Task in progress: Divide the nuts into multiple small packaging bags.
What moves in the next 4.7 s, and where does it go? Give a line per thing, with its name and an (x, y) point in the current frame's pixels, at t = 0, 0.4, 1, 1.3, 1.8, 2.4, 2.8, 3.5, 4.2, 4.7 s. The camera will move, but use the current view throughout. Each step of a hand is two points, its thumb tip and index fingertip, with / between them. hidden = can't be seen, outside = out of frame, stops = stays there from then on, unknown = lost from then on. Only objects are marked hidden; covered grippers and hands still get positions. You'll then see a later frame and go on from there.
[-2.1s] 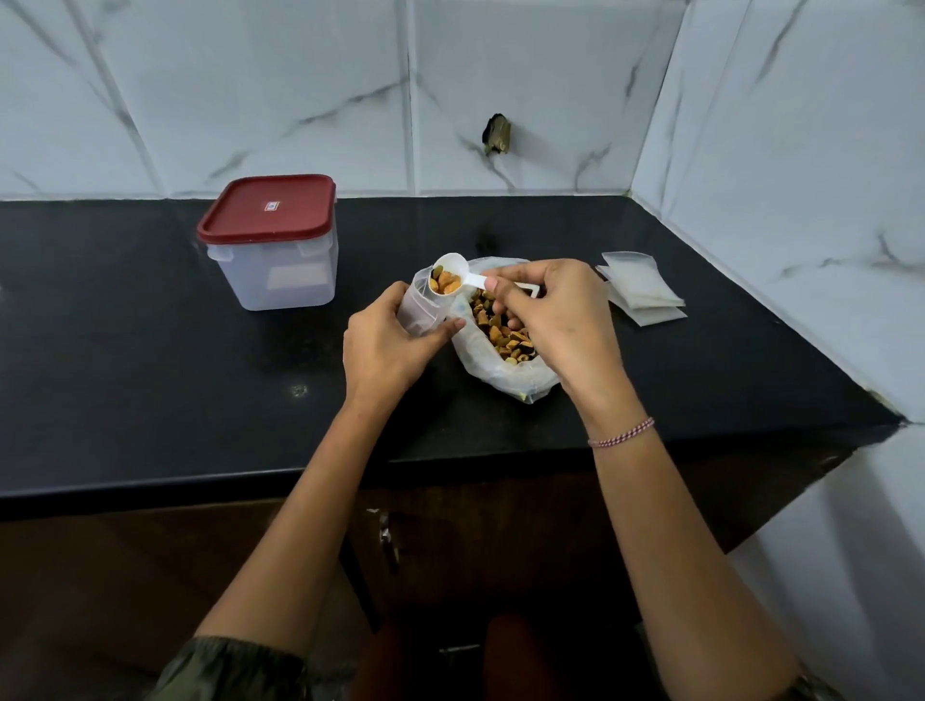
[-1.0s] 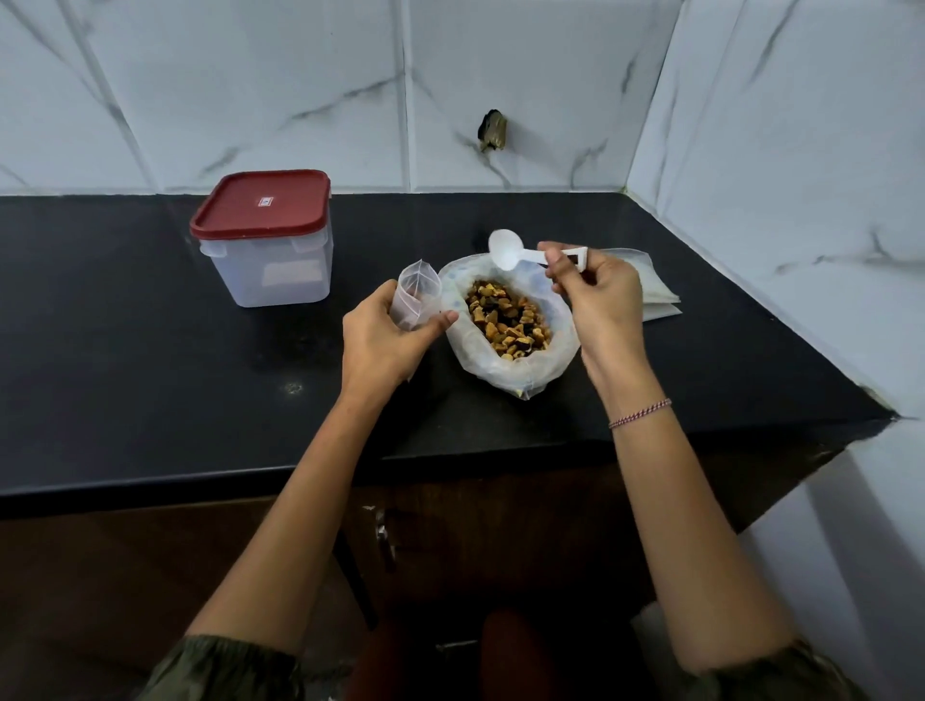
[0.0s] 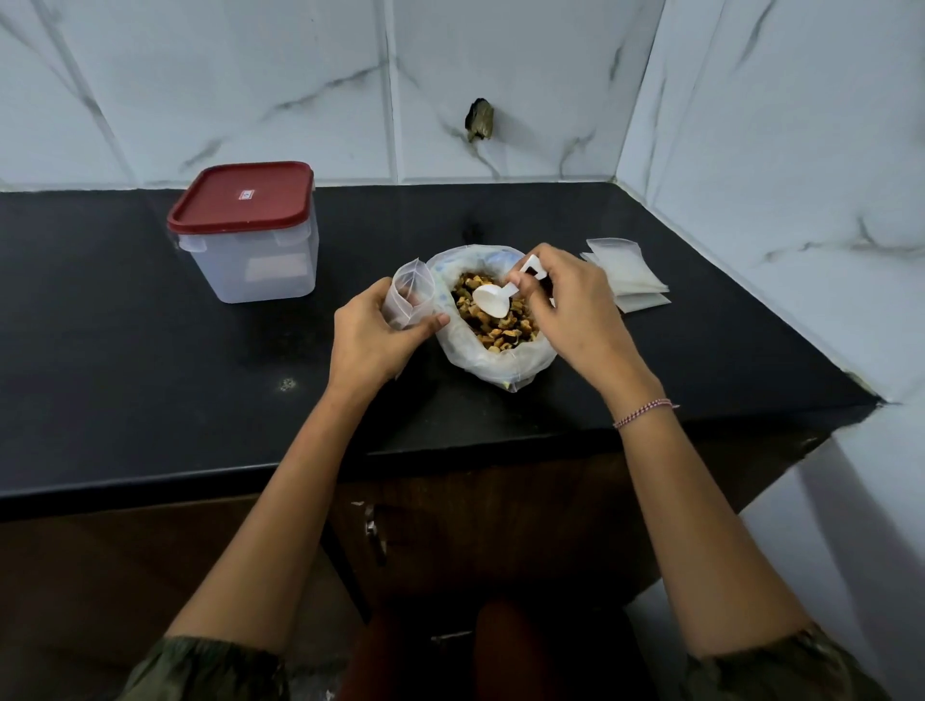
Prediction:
white plastic measuring spoon: (510, 289) (531, 276) (503, 285) (510, 278) (516, 282) (519, 284) (524, 264) (444, 248) (493, 242) (504, 281)
small clear zip bag: (409, 299) (411, 302) (419, 309) (420, 313) (422, 313) (419, 313) (414, 301) (403, 298) stops
left hand: (446, 312)/(416, 302) (449, 317)/(424, 301) (455, 322)/(431, 302) (457, 323)/(436, 306) (457, 323)/(437, 309) (456, 323)/(436, 309) (452, 314)/(425, 303) (437, 304)/(413, 305) (439, 304)/(417, 295) (441, 300)/(422, 290)
right hand: (514, 269)/(525, 281) (537, 253)/(541, 266) (503, 259)/(512, 274) (515, 249)/(511, 266) (532, 258)/(520, 271) (539, 266)/(528, 278) (556, 253)/(544, 256) (467, 220)/(461, 240) (512, 221)/(510, 233) (508, 264)/(509, 275)

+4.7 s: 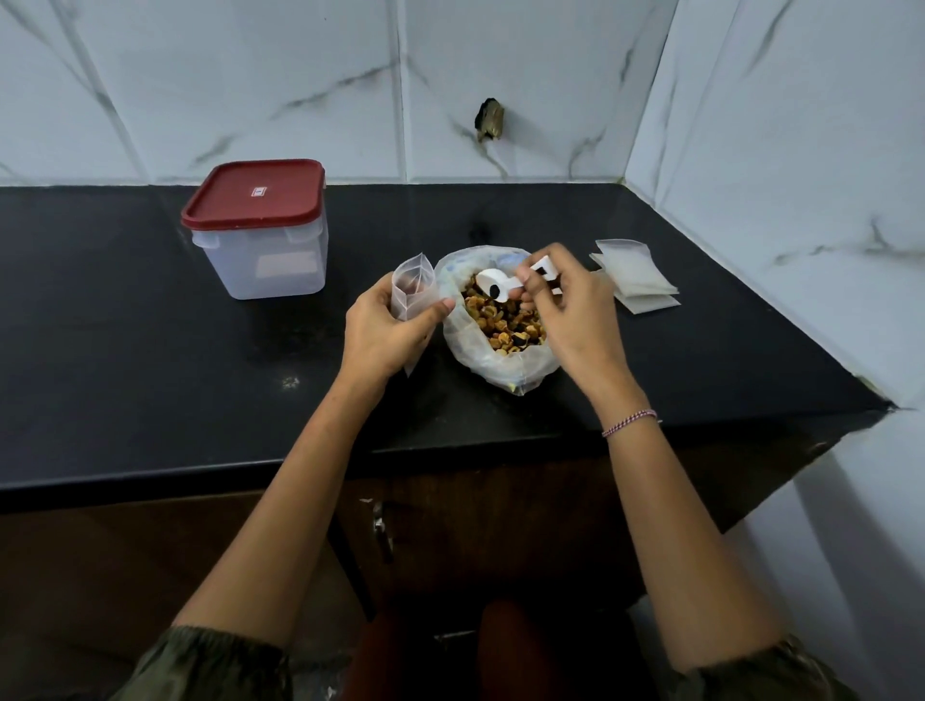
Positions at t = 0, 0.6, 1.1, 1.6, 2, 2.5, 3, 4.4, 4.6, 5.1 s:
white plastic measuring spoon: (516, 280) (553, 280) (516, 283) (514, 283) (505, 286) (513, 269) (531, 228) (398, 186) (416, 191) (440, 184)
small clear zip bag: (413, 293) (419, 298) (430, 307) (431, 311) (431, 310) (420, 302) (419, 294) (385, 248) (398, 253) (409, 244)
left hand: (452, 299)/(433, 289) (455, 306)/(437, 295) (467, 319)/(454, 302) (470, 325)/(456, 298) (468, 324)/(451, 298) (457, 313)/(444, 293) (456, 302)/(432, 295) (432, 234)/(400, 245) (446, 253)/(411, 244) (446, 251)/(416, 233)
right hand: (521, 263)/(521, 275) (556, 259)/(563, 272) (524, 258)/(522, 273) (528, 259)/(525, 274) (517, 264)/(512, 272) (537, 259)/(529, 264) (554, 227)/(541, 238) (433, 210)/(417, 209) (449, 218)/(437, 220) (465, 215)/(455, 206)

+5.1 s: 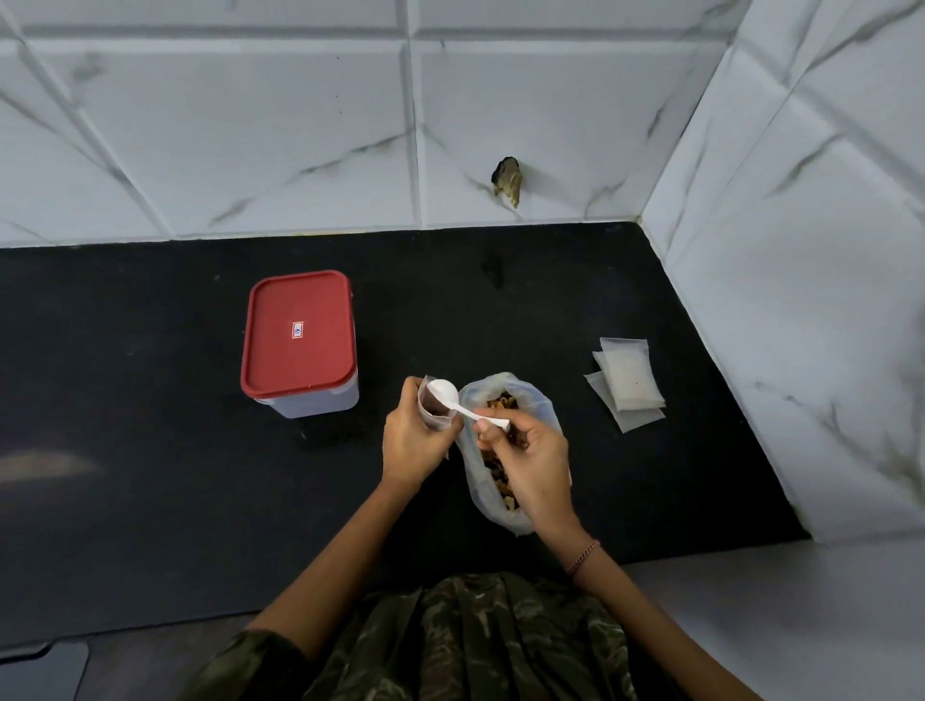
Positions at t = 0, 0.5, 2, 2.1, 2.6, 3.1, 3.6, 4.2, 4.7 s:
white plastic measuring spoon: (465, 412) (463, 423) (448, 448) (444, 452) (443, 467) (446, 472) stops
small clear zip bag: (435, 406) (435, 422) (400, 422) (396, 426) (398, 434) (398, 433) (412, 414) (428, 381) (426, 352)
left hand: (466, 413)/(441, 394) (469, 421)/(440, 403) (433, 420)/(413, 411) (432, 421)/(410, 414) (430, 434)/(410, 419) (426, 436)/(408, 414) (436, 419)/(408, 405) (406, 362)/(422, 368) (405, 334)/(424, 340)
right hand: (484, 423)/(476, 418) (490, 440)/(479, 426) (456, 463)/(454, 444) (451, 466)/(448, 444) (453, 478)/(447, 471) (447, 476)/(445, 466) (413, 428)/(429, 415) (448, 362)/(449, 361) (434, 333)/(427, 341)

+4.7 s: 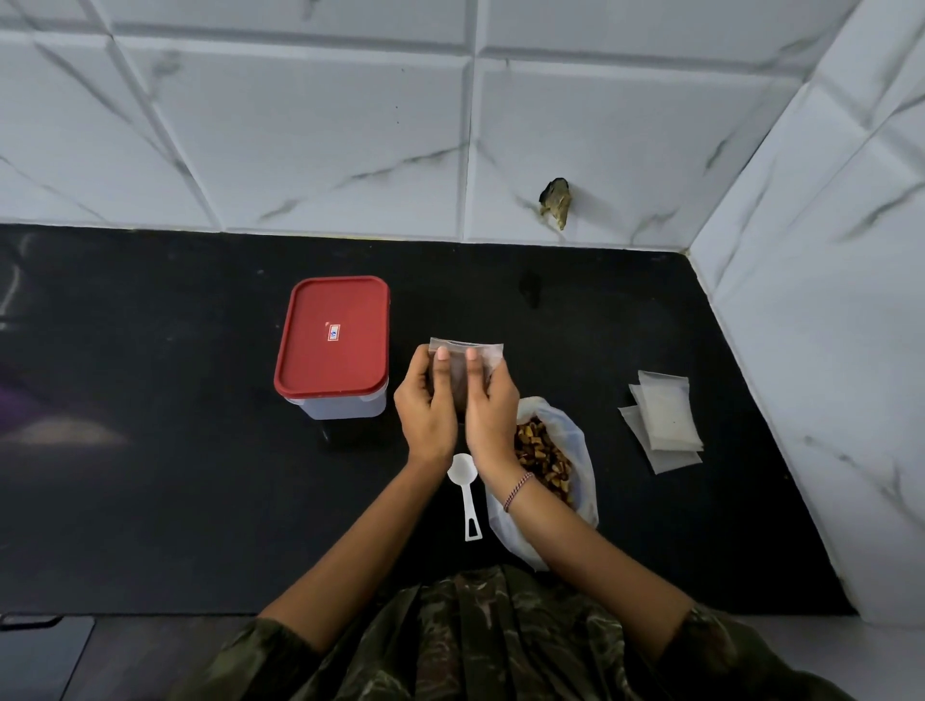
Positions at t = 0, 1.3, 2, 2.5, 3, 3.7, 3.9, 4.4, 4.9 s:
small clear zip bag: (462, 370) (449, 327) (452, 334) (445, 322) (447, 326) (449, 338) stops
left hand: (442, 349)/(460, 357) (429, 331)/(443, 346) (436, 350)/(424, 340) (460, 363)/(440, 322) (452, 362)/(445, 323) (558, 354)/(548, 332) (597, 378)/(590, 361) (659, 449)/(655, 437) (657, 430)/(653, 426)
right hand: (471, 351)/(462, 358) (469, 303)/(456, 334) (471, 343)/(473, 333) (460, 345)/(458, 316) (473, 355)/(463, 318) (556, 369)/(556, 330) (616, 368)/(611, 346) (678, 422)/(684, 420) (673, 424)/(682, 415)

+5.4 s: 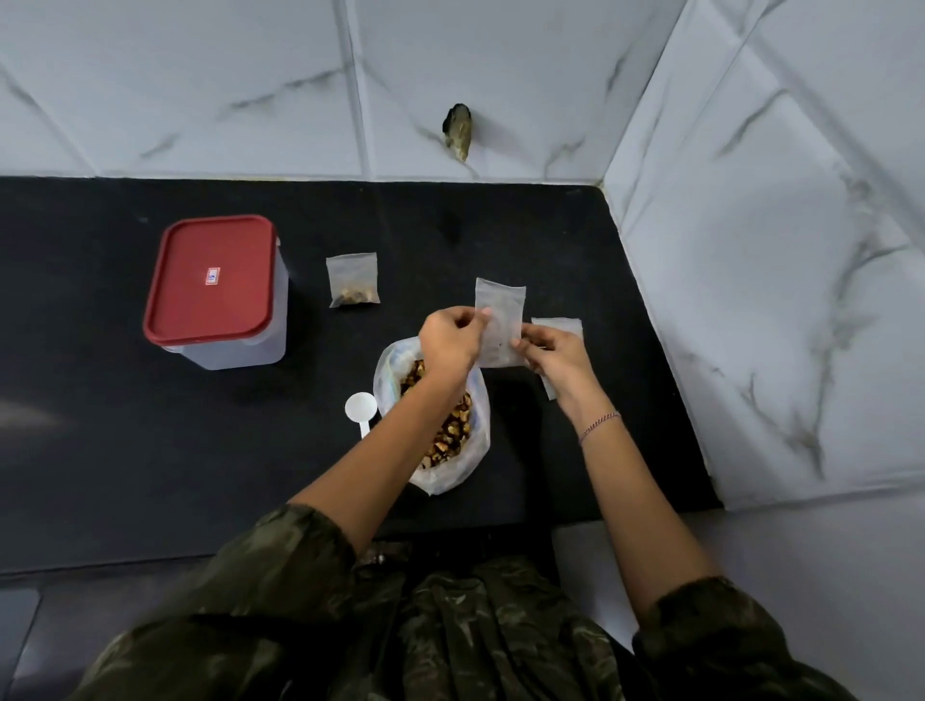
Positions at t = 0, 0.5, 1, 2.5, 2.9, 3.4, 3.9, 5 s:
white plastic measuring spoon: (364, 428) (364, 428) (364, 428) (364, 428) (360, 427) (443, 368) (438, 367) (453, 392)
small clear zip bag: (499, 322) (415, 339) (381, 354) (321, 411) (311, 430) (329, 420) (361, 423) (385, 431)
left hand: (486, 306)/(490, 321) (402, 331)/(402, 331) (363, 344)/(372, 338) (356, 402)/(330, 392) (348, 423)/(325, 401) (365, 420)/(341, 394) (394, 434)/(375, 401) (409, 440)/(387, 406)
right hand: (513, 341)/(516, 326) (418, 321)/(426, 314) (388, 335)/(384, 329) (356, 408)/(362, 403) (357, 428)/(359, 416) (439, 379)/(452, 349) (445, 388)/(439, 371) (451, 383)/(453, 378)

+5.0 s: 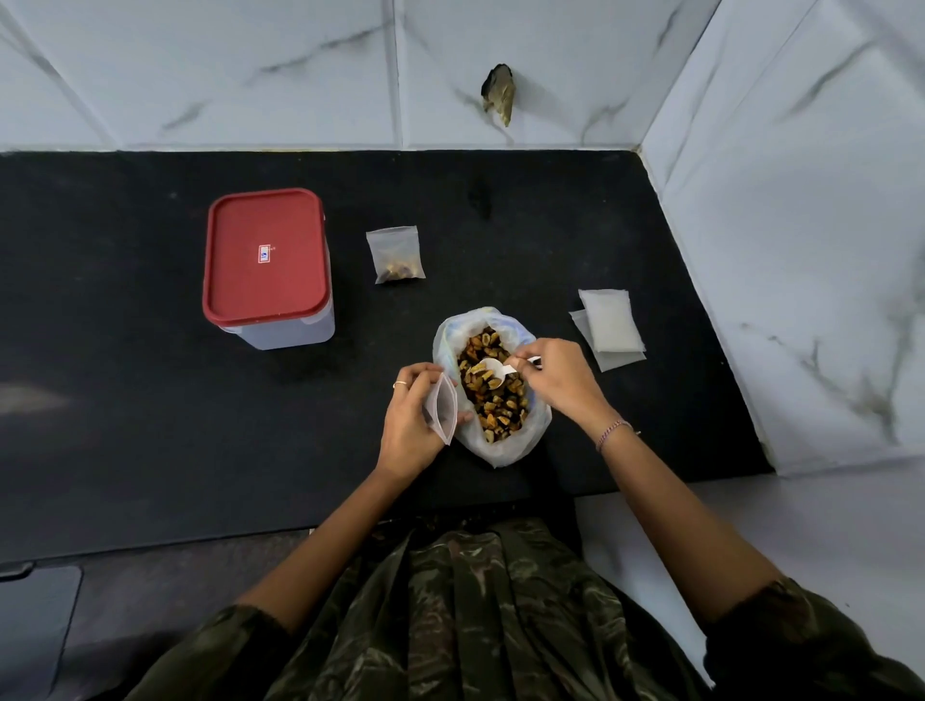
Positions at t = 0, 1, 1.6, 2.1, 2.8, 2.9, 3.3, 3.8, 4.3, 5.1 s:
white plastic measuring spoon: (510, 367) (468, 357) (441, 365) (465, 357) (445, 365) (444, 368) (489, 352) (493, 361) (498, 365) (526, 362)
small clear zip bag: (441, 408) (425, 377) (422, 363) (426, 366) (417, 369) (420, 369) (421, 367) (423, 381) (431, 380) (423, 375)
left hand: (471, 415)/(446, 382) (447, 373)/(429, 370) (452, 362)/(433, 359) (456, 364)/(432, 349) (450, 366)/(425, 361) (452, 366)/(426, 361) (454, 368)/(429, 368) (450, 392)/(432, 377) (459, 396)/(444, 372) (455, 379)/(431, 374)
right hand: (511, 358)/(510, 353) (475, 346)/(468, 340) (451, 389)/(441, 369) (465, 356)/(465, 346) (473, 394)/(456, 361) (474, 394)/(456, 365) (498, 364)/(490, 337) (501, 360)/(488, 348) (505, 357)/(495, 351) (539, 354)/(531, 353)

